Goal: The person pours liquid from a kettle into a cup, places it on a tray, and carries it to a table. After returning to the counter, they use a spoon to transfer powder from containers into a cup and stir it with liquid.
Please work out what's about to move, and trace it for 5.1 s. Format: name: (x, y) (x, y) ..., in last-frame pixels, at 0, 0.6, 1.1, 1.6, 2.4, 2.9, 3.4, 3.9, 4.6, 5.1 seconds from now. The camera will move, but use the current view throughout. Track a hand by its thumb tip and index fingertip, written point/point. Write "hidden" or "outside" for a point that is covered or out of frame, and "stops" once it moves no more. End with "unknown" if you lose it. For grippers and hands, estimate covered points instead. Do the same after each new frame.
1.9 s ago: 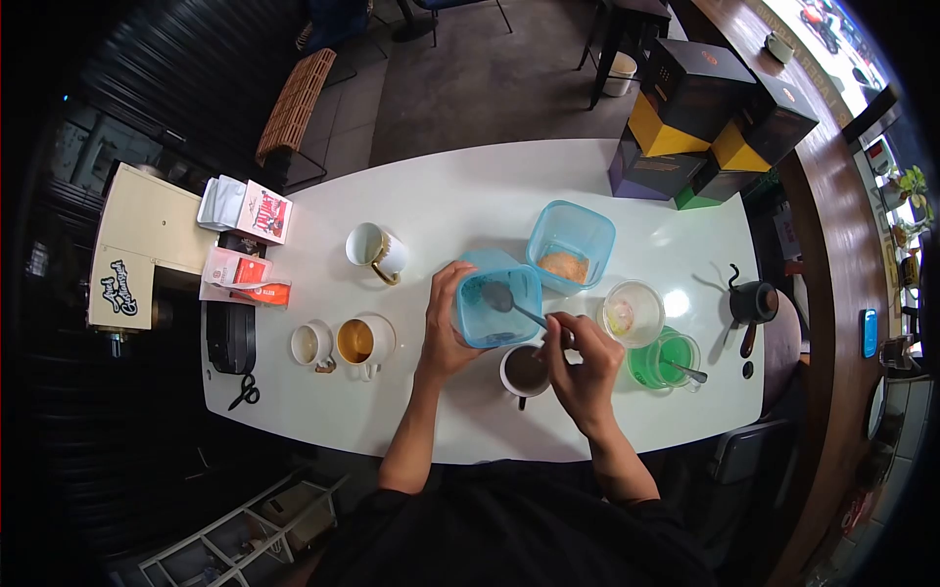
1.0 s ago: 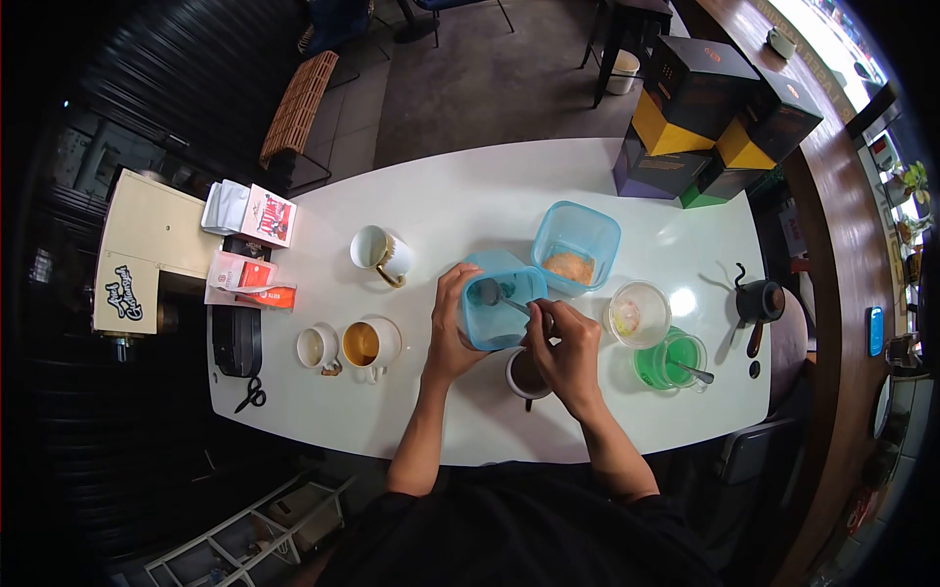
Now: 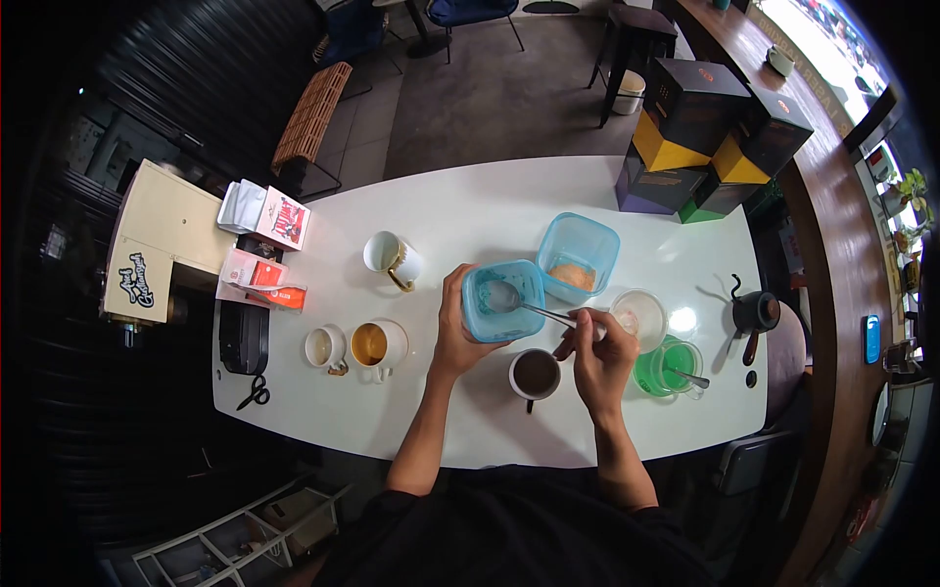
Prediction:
blue plastic container with blue powder: (504, 301) (496, 280) (499, 273) stops
long metal spoon: (538, 310) (564, 341) (585, 412) (549, 403) (583, 288) (582, 297) stops
white mug with dark handle: (535, 376) (535, 376) (535, 376) (535, 376) (533, 376) (534, 375) (534, 374) (535, 373) (503, 407) (501, 406)
black gooseneck kettle: (755, 313) (755, 313) (755, 313) (755, 313) (755, 313) (755, 313) (751, 314) (782, 375) (611, 436) (585, 415)
left hand: (517, 332)/(478, 264) (516, 314)/(456, 240) (498, 322)/(445, 253) (509, 400)/(515, 334) (552, 397)/(547, 344) (550, 396)/(548, 344) (550, 395)/(549, 345) (549, 394)/(548, 344) (520, 427)/(524, 376) (517, 427)/(522, 381)
right hand: (579, 310)/(571, 314) (655, 348)/(633, 344) (658, 429)/(643, 425) (590, 436)/(589, 429) (625, 270)/(619, 273) (772, 332)/(790, 315) (748, 333)/(783, 300) (775, 404)/(817, 371) (618, 471)/(655, 429) (588, 454)/(607, 412)

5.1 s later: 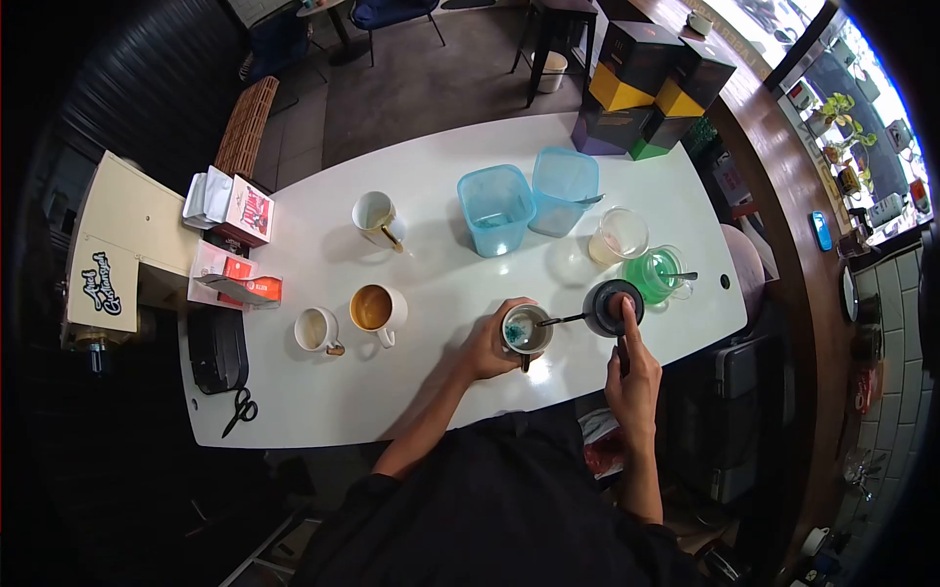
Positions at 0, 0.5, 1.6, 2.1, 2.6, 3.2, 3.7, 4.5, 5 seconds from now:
white mug with dark handle: (526, 330) (525, 331) (525, 331) (527, 330) (527, 330) (527, 325) (535, 313) (535, 311) (533, 302)
black gooseneck kettle: (613, 308) (616, 306) (614, 301) (630, 297) (628, 309) (633, 298) (647, 292) (652, 288) (650, 282)
left hand: (541, 354)/(535, 307) (539, 353)/(534, 304) (540, 352)/(534, 304) (540, 354)/(535, 304) (540, 354)/(533, 302) (543, 349)/(536, 300) (550, 331)/(542, 283) (549, 324)/(543, 278) (550, 321)/(540, 273)
right hand: (621, 352)/(633, 296) (624, 351)/(633, 295) (622, 344)/(630, 290) (634, 344)/(645, 287) (637, 353)/(643, 298) (637, 343)/(648, 287) (649, 339)/(661, 284) (653, 334)/(670, 278) (651, 329)/(668, 272)

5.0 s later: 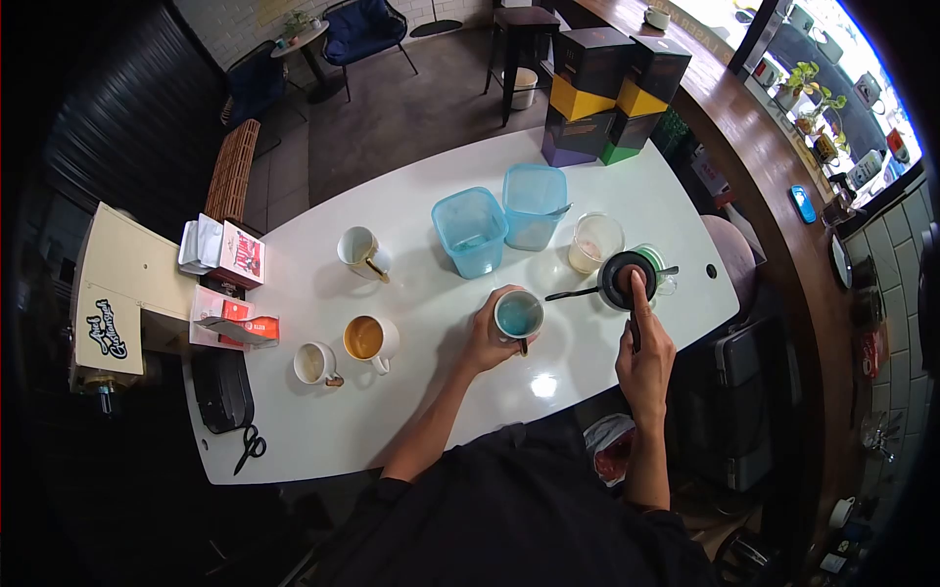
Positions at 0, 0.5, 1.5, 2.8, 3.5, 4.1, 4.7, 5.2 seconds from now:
black gooseneck kettle: (626, 282) (621, 279) (613, 281) (608, 280) stops
right hand: (634, 328)/(641, 269) (628, 324)/(636, 265) (621, 325)/(626, 268) (616, 325)/(620, 268) stops

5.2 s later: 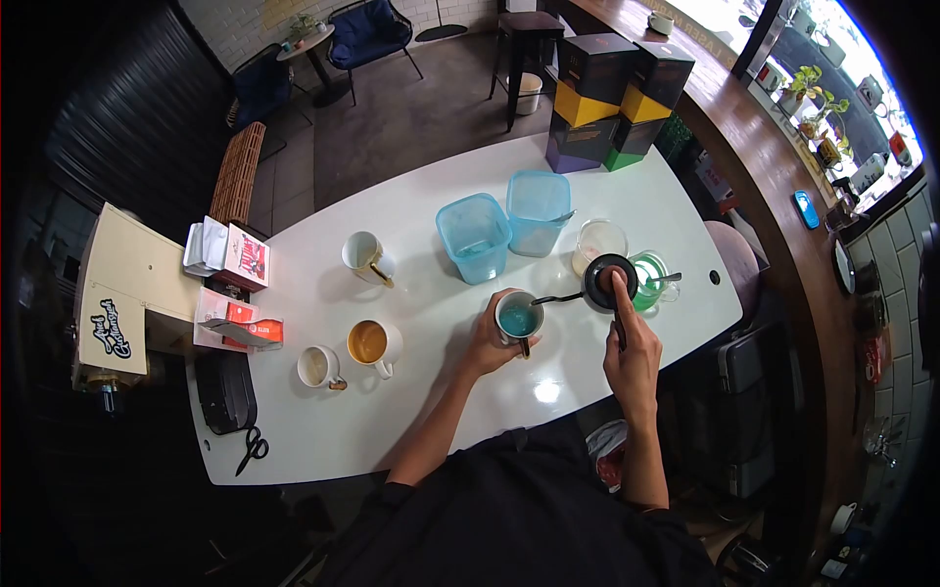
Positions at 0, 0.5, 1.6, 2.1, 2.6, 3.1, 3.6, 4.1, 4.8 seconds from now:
white mug with dark handle: (519, 316) hidden (519, 316) (518, 317) (517, 317) (518, 317) (500, 328) (480, 329) (489, 340)
black gooseneck kettle: (609, 283) (610, 283) (610, 282) (607, 281) (605, 291) (600, 303) (606, 316) stops
right hand: (618, 327)/(622, 270) (618, 327)/(622, 270) (618, 326)/(622, 267) (616, 327)/(617, 269) (614, 335)/(619, 274) (610, 338)/(624, 288) (615, 352)/(627, 301) (603, 343)/(620, 296) (602, 345)/(627, 299)

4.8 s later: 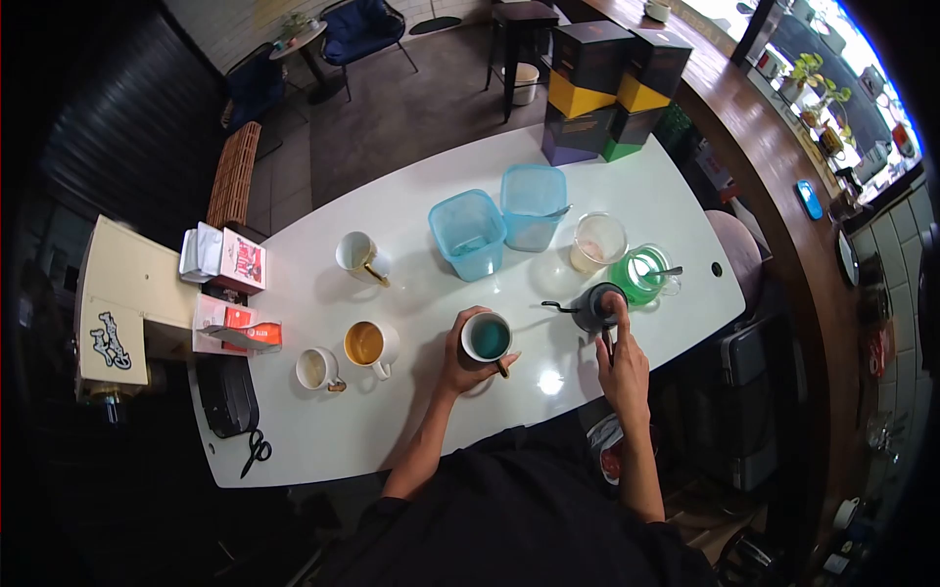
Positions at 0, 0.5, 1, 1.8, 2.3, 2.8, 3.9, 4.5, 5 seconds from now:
white mug with dark handle: (486, 339) (505, 342) stops
metal spoon: (664, 271) (664, 271) (651, 273) (693, 269) (660, 284) (535, 338) (519, 337) (518, 331) (514, 330)
left hand: (517, 352)/(490, 309) (536, 355)/(516, 312) (541, 354)/(523, 314) (539, 355)/(521, 313) stops
right hand: (601, 342)/(626, 294) (677, 278)/(689, 269) (658, 269)/(660, 266) (721, 278)/(714, 273) (706, 289)/(689, 285) (557, 336)/(554, 329) (527, 331)/(530, 331) (525, 331)/(526, 326) (520, 332)/(522, 328)

